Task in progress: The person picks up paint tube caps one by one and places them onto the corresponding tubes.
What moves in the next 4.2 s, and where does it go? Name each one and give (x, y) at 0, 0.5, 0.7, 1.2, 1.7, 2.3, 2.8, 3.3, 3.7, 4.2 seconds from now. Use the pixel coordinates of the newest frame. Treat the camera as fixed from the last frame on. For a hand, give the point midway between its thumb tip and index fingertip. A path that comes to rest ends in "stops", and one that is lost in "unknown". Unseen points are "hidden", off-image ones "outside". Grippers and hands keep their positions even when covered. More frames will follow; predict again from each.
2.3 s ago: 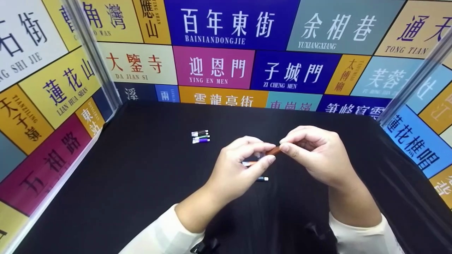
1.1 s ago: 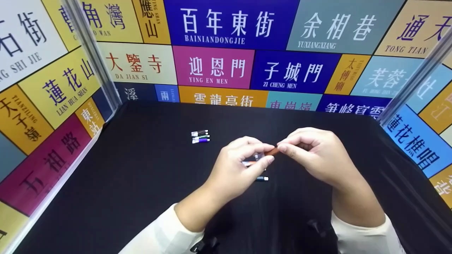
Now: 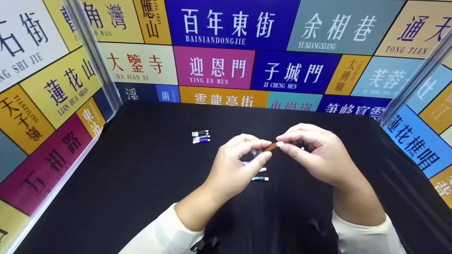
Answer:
brown paint tube: (268, 148) (268, 148) (267, 147) (267, 148) (266, 147) (265, 144) (260, 139) (254, 145) (252, 147) (253, 153)
small white cap: (280, 144) (281, 144) (280, 142) (278, 143) (277, 142) (277, 140) (271, 135) (263, 144) (261, 147) (259, 153)
left hand: (276, 147) (276, 147) (275, 146) (275, 146) (273, 144) (273, 142) (269, 136) (260, 144) (258, 146) (258, 152)
right hand: (284, 142) (283, 141) (283, 139) (282, 141) (281, 140) (285, 136) (293, 130) (298, 124) (301, 122) (304, 122)

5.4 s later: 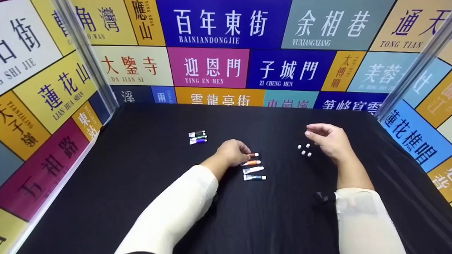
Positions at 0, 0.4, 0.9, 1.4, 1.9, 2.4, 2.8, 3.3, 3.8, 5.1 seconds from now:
purple paint tube: (198, 141) (198, 141) (198, 141) (198, 141) (199, 141) (200, 141) (201, 141) (200, 142) (199, 140) (221, 140)
small white cap: (309, 155) (309, 155) (309, 155) (309, 155) (310, 154) (311, 154) (311, 152) (311, 152) (311, 150) (301, 137)
left hand: (254, 154) (254, 154) (252, 150) (239, 140) (223, 134) (209, 132) (206, 138) (205, 141) (205, 139) (229, 138)
right hand: (310, 128) (313, 142) (311, 149) (311, 151) (311, 151) (311, 150) (312, 149) (313, 148) (312, 145) (303, 133)

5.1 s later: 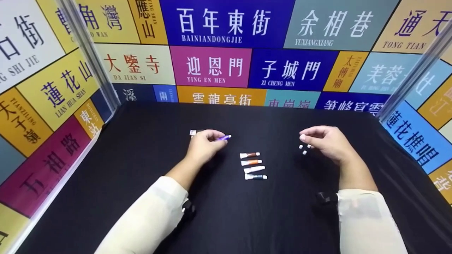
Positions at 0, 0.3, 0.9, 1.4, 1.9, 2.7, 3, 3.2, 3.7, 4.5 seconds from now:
purple paint tube: (222, 139) (230, 140) (240, 142) (242, 143) (246, 144) (255, 149) (257, 152) (260, 154) stops
small white cap: (302, 137) (299, 136) (293, 135) (292, 136) (290, 140) (294, 145) (296, 152) (295, 154) (288, 151) (278, 154)
left hand: (230, 137) (237, 138) (247, 140) (251, 141) (254, 142) (266, 147) (269, 149) (270, 151) stops
right hand: (305, 133) (300, 132) (296, 132) (294, 134) (293, 139) (298, 144) (298, 151) (296, 153) (290, 151) (281, 152)

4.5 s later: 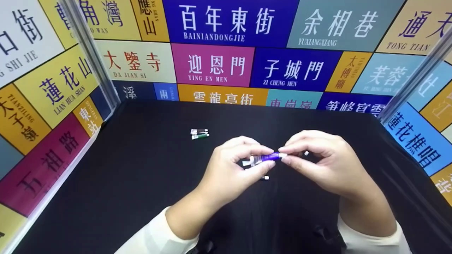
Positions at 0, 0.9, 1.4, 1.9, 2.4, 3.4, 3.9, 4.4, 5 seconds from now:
purple paint tube: (268, 157) (266, 156) (265, 154) (266, 155) (265, 155) (264, 154) (264, 152) (260, 148) (254, 145)
small white cap: (282, 155) (283, 152) (280, 150) (281, 152) (281, 151) (279, 150) (278, 149) (273, 143) (265, 140)
left hand: (277, 155) (277, 154) (276, 152) (277, 153) (277, 153) (277, 152) (275, 151) (269, 145) (262, 142)
right hand: (286, 153) (289, 144) (285, 154) (284, 151) (283, 151) (281, 148) (280, 149) (282, 141) (302, 123)

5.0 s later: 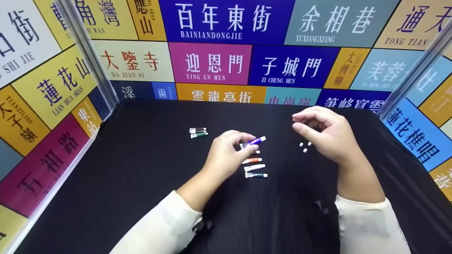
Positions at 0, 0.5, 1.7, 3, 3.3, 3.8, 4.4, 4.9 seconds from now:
small white cap: (263, 138) (260, 141) (254, 145) stops
left hand: (260, 140) (258, 142) (253, 145) (253, 143) (249, 139) (229, 126) (210, 126) (208, 132)
right hand: (299, 120) (311, 111) (316, 130) (312, 141) (314, 138) (315, 135) stops

